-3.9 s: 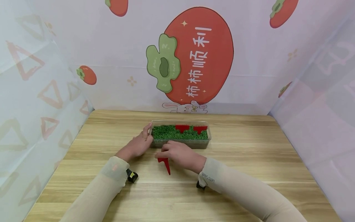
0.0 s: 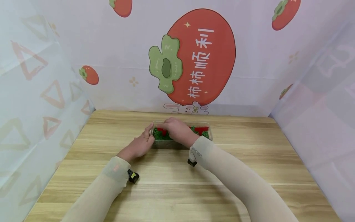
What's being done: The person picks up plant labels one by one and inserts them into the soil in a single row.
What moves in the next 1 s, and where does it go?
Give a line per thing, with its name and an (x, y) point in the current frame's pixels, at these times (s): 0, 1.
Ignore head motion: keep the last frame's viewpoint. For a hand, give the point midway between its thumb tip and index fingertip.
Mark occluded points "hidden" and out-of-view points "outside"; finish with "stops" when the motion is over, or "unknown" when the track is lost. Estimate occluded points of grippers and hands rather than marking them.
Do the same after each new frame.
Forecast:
right hand: (159, 128) (174, 119)

